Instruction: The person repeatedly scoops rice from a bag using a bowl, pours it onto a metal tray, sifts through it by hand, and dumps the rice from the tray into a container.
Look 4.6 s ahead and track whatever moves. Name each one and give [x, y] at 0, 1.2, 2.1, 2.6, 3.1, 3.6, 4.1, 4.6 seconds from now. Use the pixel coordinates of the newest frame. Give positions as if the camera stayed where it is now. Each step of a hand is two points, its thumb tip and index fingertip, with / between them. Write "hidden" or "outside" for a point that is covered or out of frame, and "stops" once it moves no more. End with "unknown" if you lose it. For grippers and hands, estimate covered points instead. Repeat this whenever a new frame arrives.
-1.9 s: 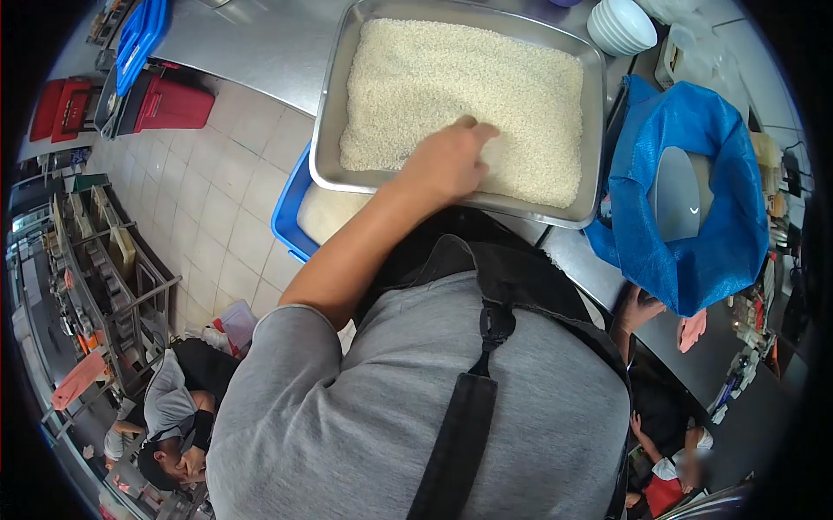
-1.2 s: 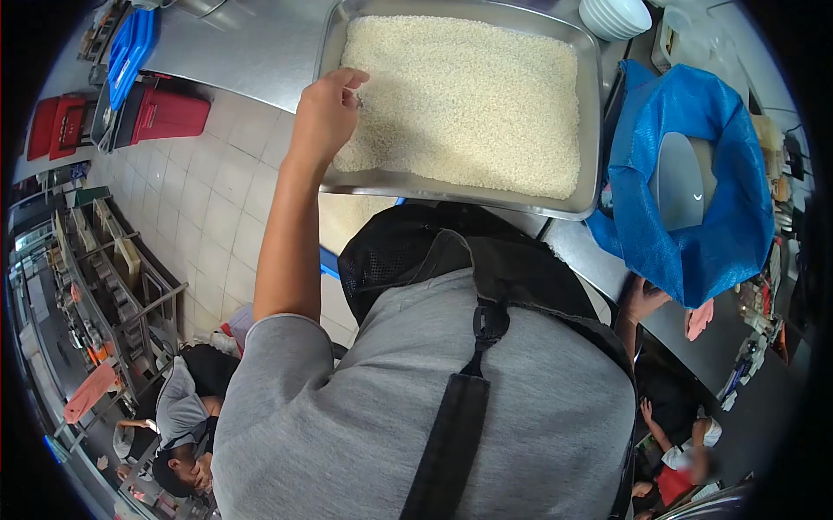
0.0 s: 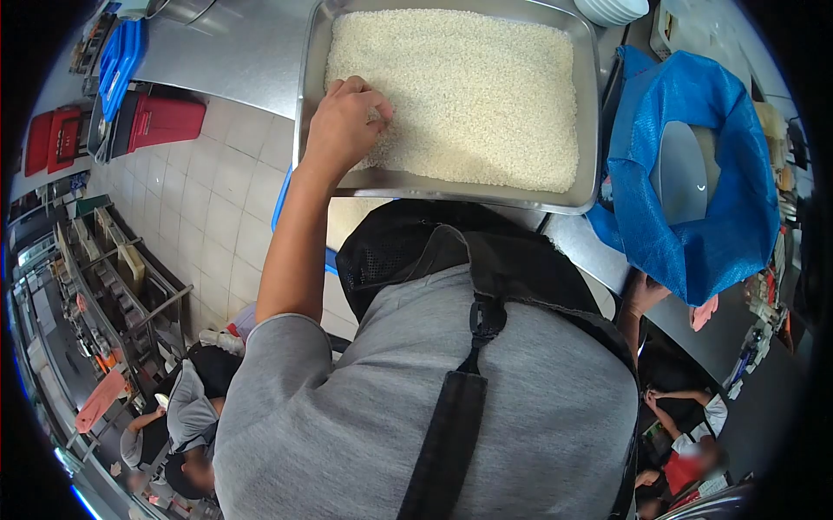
left hand: [379, 125]/[385, 111] [377, 113]/[384, 110] [383, 118]/[385, 112] [385, 115]/[385, 110] [383, 117]/[384, 114] [247, 25]/[259, 18] [186, 36]/[191, 29] [743, 183]/[747, 143]
right hand: [650, 258]/[661, 254] [642, 257]/[667, 256] [642, 258]/[667, 258] [643, 258]/[669, 258] [644, 257]/[667, 260] [641, 258]/[680, 261] [650, 261]/[689, 266] [649, 263]/[688, 267]

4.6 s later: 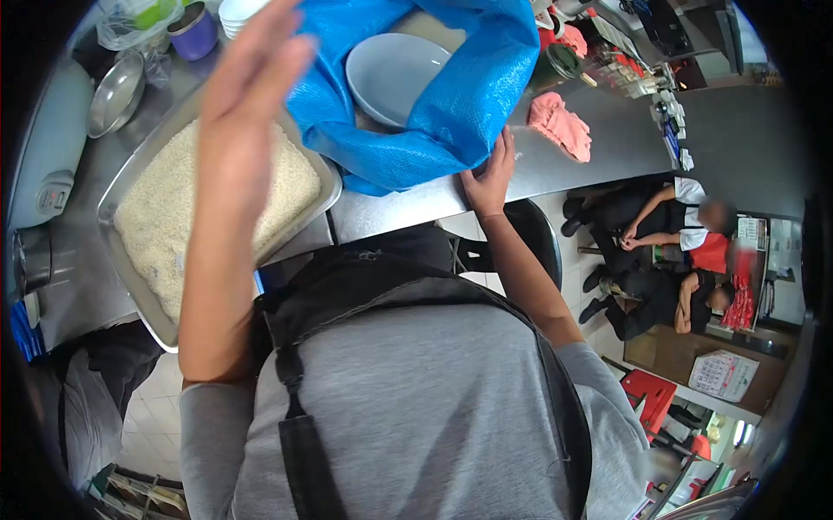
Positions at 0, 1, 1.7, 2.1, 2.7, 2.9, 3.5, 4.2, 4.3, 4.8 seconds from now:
rectangular metal tray: [193, 208] [193, 208] [193, 208] [193, 208] [210, 212] [188, 263] [203, 421] [195, 374] [194, 372] [187, 387]
left hand: [298, 51]/[301, 12] [178, 219]/[156, 207] [271, 227]/[272, 207] [192, 283]/[192, 271] [144, 299]/[132, 303] [155, 357]/[156, 353] [226, 485]/[227, 484] [199, 426]/[178, 417] [198, 430]/[174, 414] [198, 454]/[173, 435]
right hand: [462, 162]/[499, 129] [455, 162]/[485, 138] [457, 160]/[489, 135] [460, 160]/[491, 135] [456, 158]/[489, 132] [454, 159]/[482, 136] [461, 156]/[476, 138] [459, 155]/[491, 131] stops

